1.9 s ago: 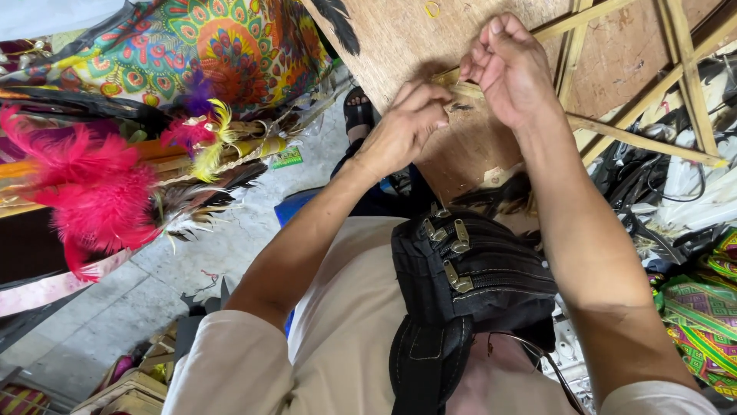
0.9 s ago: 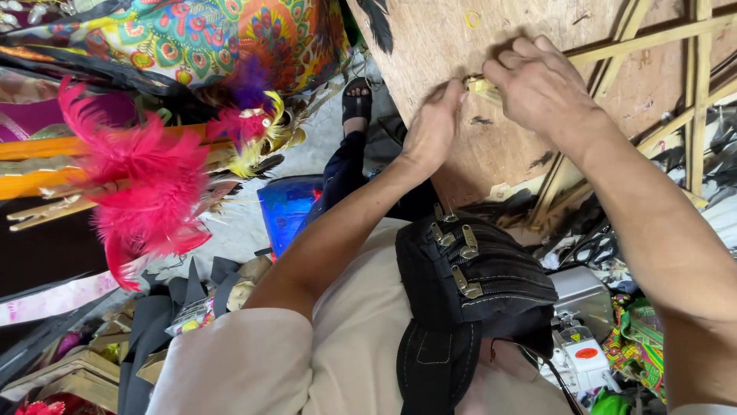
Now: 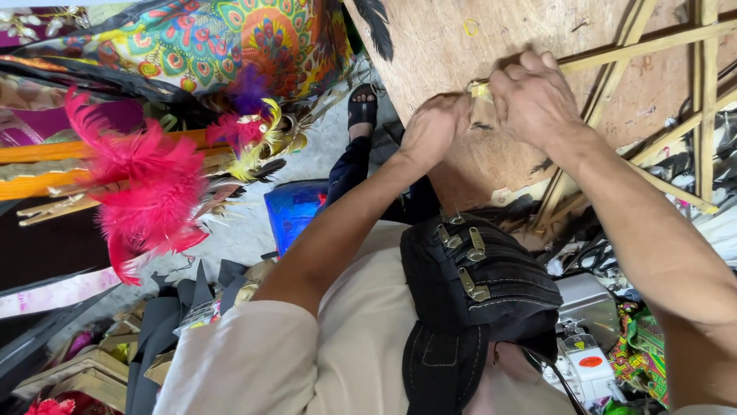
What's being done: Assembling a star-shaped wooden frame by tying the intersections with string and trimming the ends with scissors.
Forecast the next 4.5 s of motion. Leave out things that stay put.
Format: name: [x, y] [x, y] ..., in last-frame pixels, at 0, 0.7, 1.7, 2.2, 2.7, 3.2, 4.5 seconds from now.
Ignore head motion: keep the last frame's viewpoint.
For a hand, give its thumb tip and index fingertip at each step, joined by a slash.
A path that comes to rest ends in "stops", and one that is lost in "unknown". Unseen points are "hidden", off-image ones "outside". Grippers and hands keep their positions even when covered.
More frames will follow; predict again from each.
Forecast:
thin string: [474, 90] [490, 101] [485, 95] [479, 94] [489, 92] [488, 95] [484, 100]
left hand: [466, 108]/[464, 115] [487, 94]/[486, 95] [478, 90]/[484, 90] [480, 87]/[484, 90] [480, 97]/[489, 94] stops
right hand: [501, 105]/[504, 105] [496, 123]/[491, 120] [499, 105]/[498, 90] [500, 101]/[488, 90] [498, 93]/[501, 87] [501, 102]/[494, 96] [485, 101]/[485, 104]

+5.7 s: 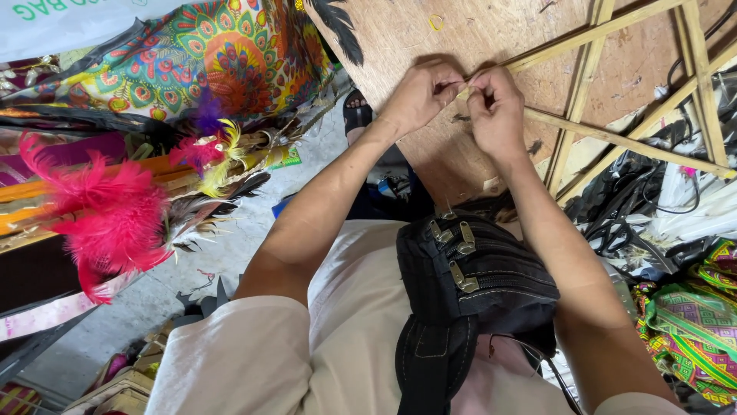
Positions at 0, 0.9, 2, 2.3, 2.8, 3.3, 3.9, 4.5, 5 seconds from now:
star-shaped wooden frame: [639, 78] [639, 81] [640, 83] [642, 82] [643, 80] [639, 74] [654, 69] [669, 29] [572, 63]
thin string: [454, 95] [469, 87] [457, 85] [458, 88] [461, 87] [463, 87] hidden hidden hidden
left hand: [456, 94]/[463, 88] [462, 92]/[465, 88] [456, 62]/[447, 69] [440, 79]/[456, 64] [454, 96]/[482, 76] [454, 101]/[457, 75] [459, 88]/[463, 90] [447, 83]/[458, 82] [402, 108]/[403, 96]
right hand: [475, 95]/[470, 93] [477, 96]/[477, 78] [488, 79]/[486, 91] [494, 73]/[488, 87] [492, 74]/[486, 85] [490, 71]/[487, 82] [507, 71]/[503, 77] [514, 39]/[511, 41] outside

